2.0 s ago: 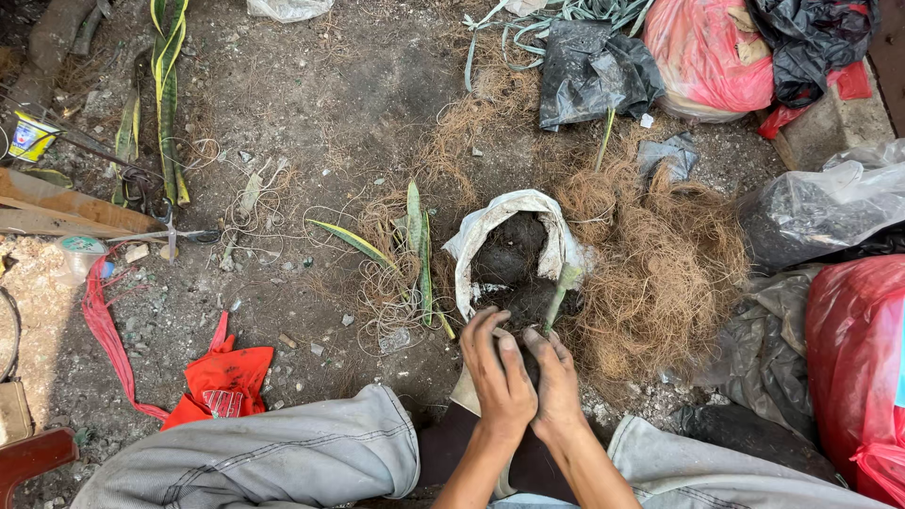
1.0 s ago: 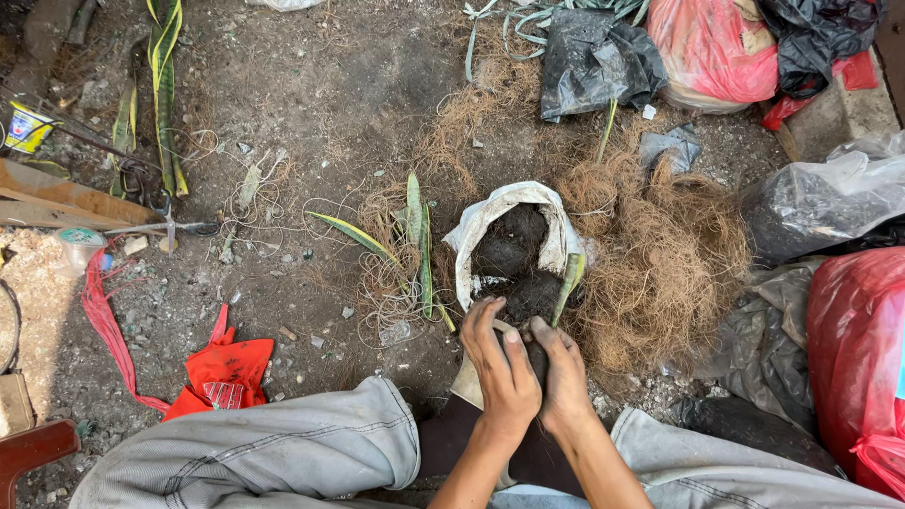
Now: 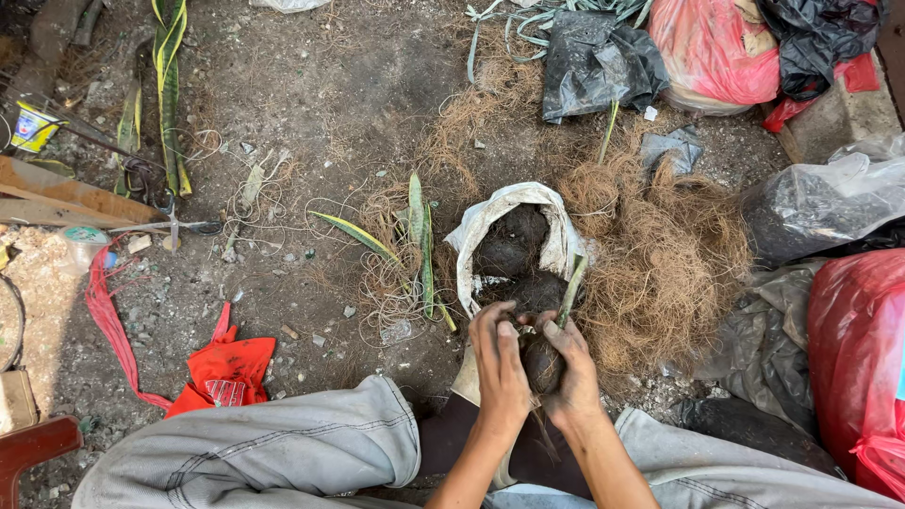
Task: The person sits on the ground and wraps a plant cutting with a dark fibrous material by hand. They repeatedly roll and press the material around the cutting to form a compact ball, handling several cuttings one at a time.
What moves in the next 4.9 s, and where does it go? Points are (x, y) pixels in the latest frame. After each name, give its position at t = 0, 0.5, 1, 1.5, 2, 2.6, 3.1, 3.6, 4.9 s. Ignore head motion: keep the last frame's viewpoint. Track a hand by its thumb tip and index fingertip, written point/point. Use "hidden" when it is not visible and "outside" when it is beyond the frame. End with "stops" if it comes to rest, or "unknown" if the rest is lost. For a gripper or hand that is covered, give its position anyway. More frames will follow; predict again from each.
soil ball with plant cutting: (540, 362) (530, 357) (533, 359) (519, 357) (524, 353) (525, 356) (529, 357) (525, 367) (563, 458)
left hand: (501, 325)/(508, 306) (529, 344)/(522, 318) (501, 343)/(506, 312) (467, 307)/(495, 299) (510, 331)/(513, 314) (509, 354)/(512, 322) (483, 304)/(508, 304) (490, 323)/(507, 312) (537, 433)/(540, 398)
right hand: (550, 324)/(543, 321) (543, 323)/(526, 325) (549, 322)/(532, 332) (542, 325)/(513, 329) (528, 327)/(517, 330) (533, 327)/(521, 327) (549, 322)/(524, 327) (535, 334)/(524, 334) (570, 407)/(550, 396)

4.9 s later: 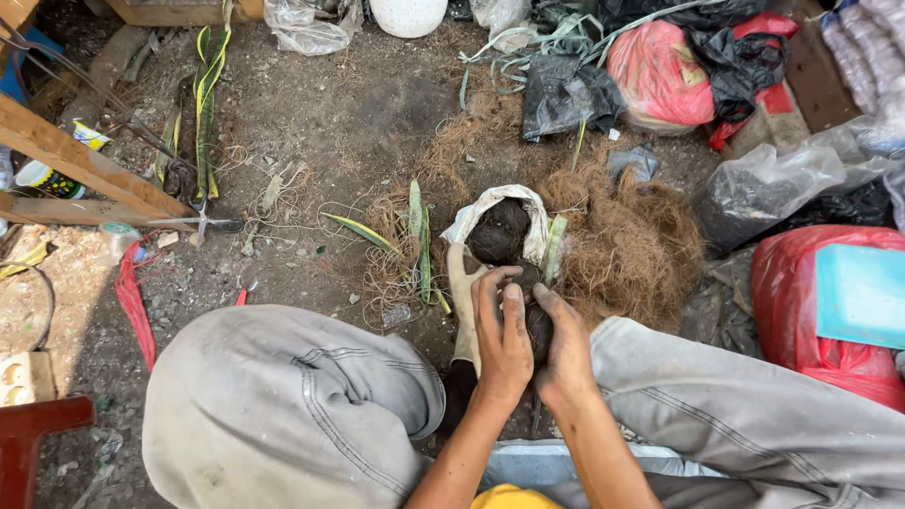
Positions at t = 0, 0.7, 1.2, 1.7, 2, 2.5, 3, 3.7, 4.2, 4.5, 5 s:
soil ball with plant cutting: (534, 325) (535, 335) (521, 307) (529, 266) (524, 274) stops
left hand: (511, 287)/(515, 272) (512, 301)/(519, 287) (491, 268)/(503, 258) (508, 233)/(513, 222) (504, 233)/(510, 230) (502, 239)/(505, 231) (503, 244)/(518, 237) (504, 248)/(511, 237) (490, 238)/(510, 242) (506, 242)/(504, 230) (508, 245)/(511, 233)
right hand: (542, 292)/(528, 288) (543, 299)/(528, 296) (530, 280)/(519, 283) (538, 248)/(525, 247) (531, 252)/(522, 257) (532, 262)/(525, 267) (535, 261)/(527, 260) (539, 256)/(524, 266) (542, 252)/(521, 258) (529, 261)/(519, 268) (529, 258)/(516, 263)

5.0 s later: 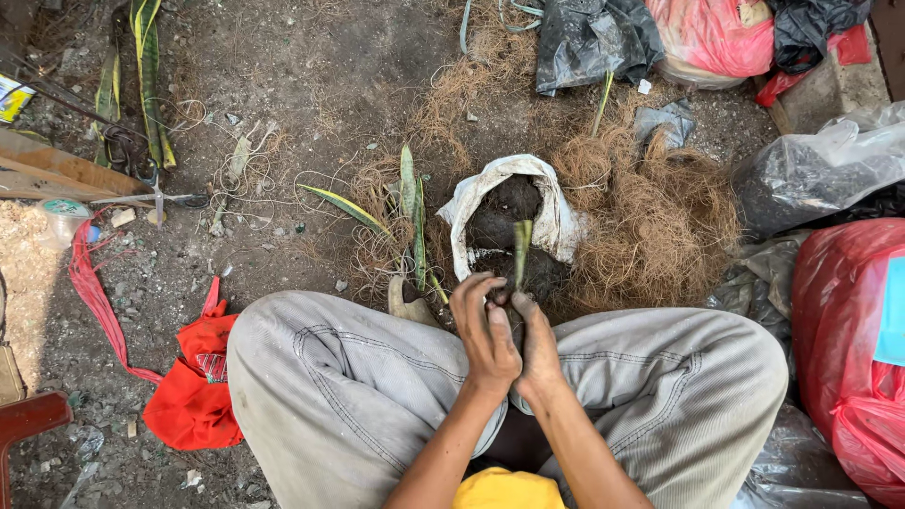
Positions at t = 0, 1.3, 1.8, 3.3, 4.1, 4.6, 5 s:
left hand: (494, 313)/(497, 284) (491, 305)/(493, 278) (475, 283)/(495, 284) (462, 303)/(480, 286) (484, 298)/(489, 280) (476, 305)/(498, 282) (463, 276)/(492, 276)

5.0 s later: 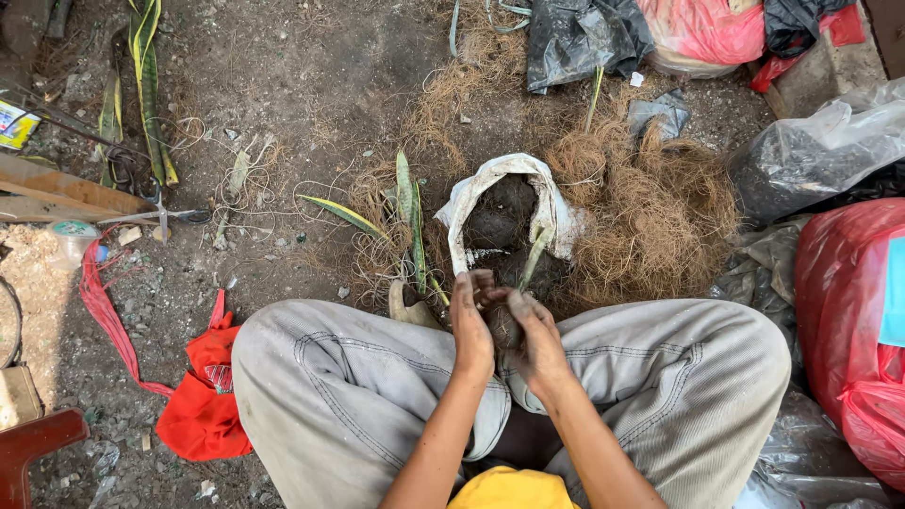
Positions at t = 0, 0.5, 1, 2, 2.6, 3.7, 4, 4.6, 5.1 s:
soil ball with plant cutting: (505, 325) (502, 323) (460, 293) (469, 281) (476, 282) stops
left hand: (459, 276)/(488, 275) (475, 281)/(484, 277) (438, 264)/(456, 271) (475, 272)/(468, 260) (499, 273)/(471, 263) (498, 274)/(486, 264) (467, 263)/(477, 262) (503, 275)/(487, 264) (489, 269)/(468, 264)
right hand: (515, 300)/(499, 301) (504, 300)/(492, 297) (530, 277)/(547, 240) (518, 283)/(519, 257) (507, 282)/(512, 260) (507, 290)/(515, 264) (498, 276)/(509, 252) (509, 280)/(512, 265) (503, 267)/(507, 262)

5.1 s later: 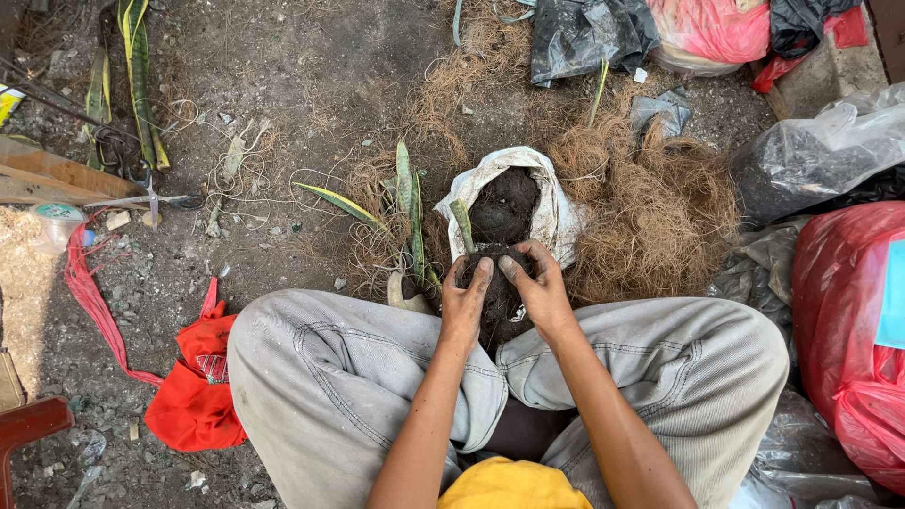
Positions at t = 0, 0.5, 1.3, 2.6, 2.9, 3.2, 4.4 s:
soil ball with plant cutting: (474, 274) (473, 274) (461, 272) (490, 299) (500, 311) (501, 331) (503, 315)
loose clump of dark soil: (508, 269) (512, 254) (507, 256) (533, 252) stops
left hand: (487, 264)/(465, 258) (484, 267)/(465, 255) (466, 257)/(458, 250) (470, 281)/(474, 261) (481, 283)/(477, 268) (499, 317)/(502, 279) (485, 296)/(487, 262)
right hand: (502, 263)/(506, 257) (536, 244)/(538, 240) (504, 264)/(513, 249) (502, 273)/(485, 276) (505, 290)/(487, 282) (506, 298)/(487, 301) (510, 291)/(497, 285)

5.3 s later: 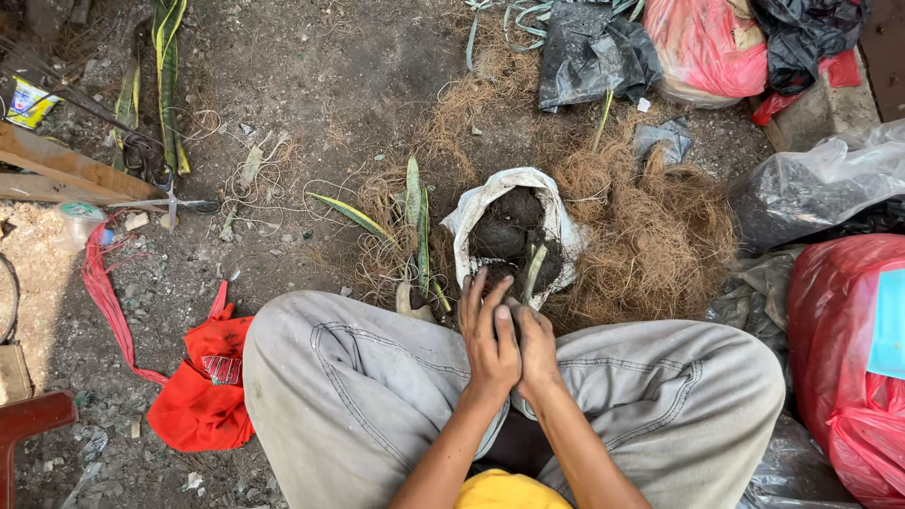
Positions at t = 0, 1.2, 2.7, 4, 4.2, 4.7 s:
left hand: (501, 308)/(506, 280) (515, 322)/(517, 304) (503, 308)/(508, 296) (490, 302)/(506, 283) (509, 326)/(497, 289) (475, 301)/(490, 290)

